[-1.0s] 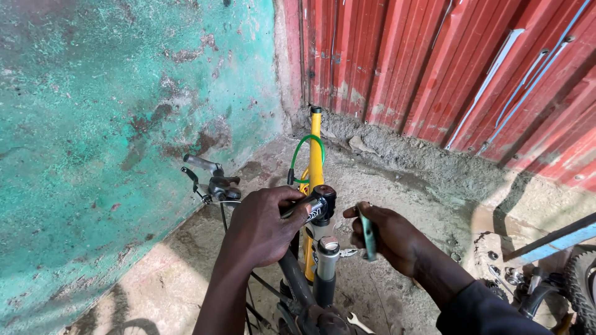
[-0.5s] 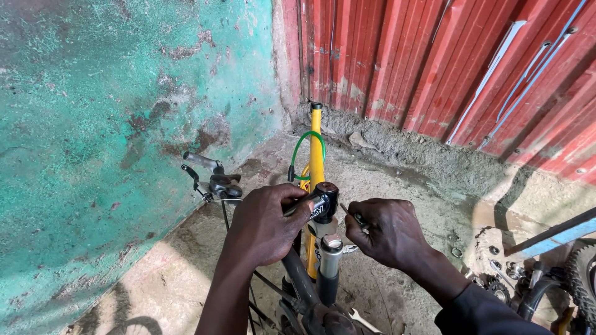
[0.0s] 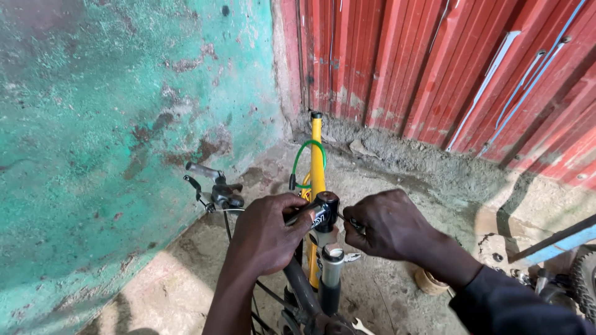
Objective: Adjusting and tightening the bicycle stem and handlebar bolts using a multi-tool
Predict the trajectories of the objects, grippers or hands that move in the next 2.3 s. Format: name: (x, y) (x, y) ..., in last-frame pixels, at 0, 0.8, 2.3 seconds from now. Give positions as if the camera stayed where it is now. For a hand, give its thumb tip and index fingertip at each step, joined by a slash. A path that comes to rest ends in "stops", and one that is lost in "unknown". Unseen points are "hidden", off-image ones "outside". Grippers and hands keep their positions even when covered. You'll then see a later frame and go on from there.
green folding multi-tool: (355, 224) (342, 228) (356, 227)
right hand: (351, 226)/(365, 232) (344, 214)/(342, 236) (342, 222)/(355, 231)

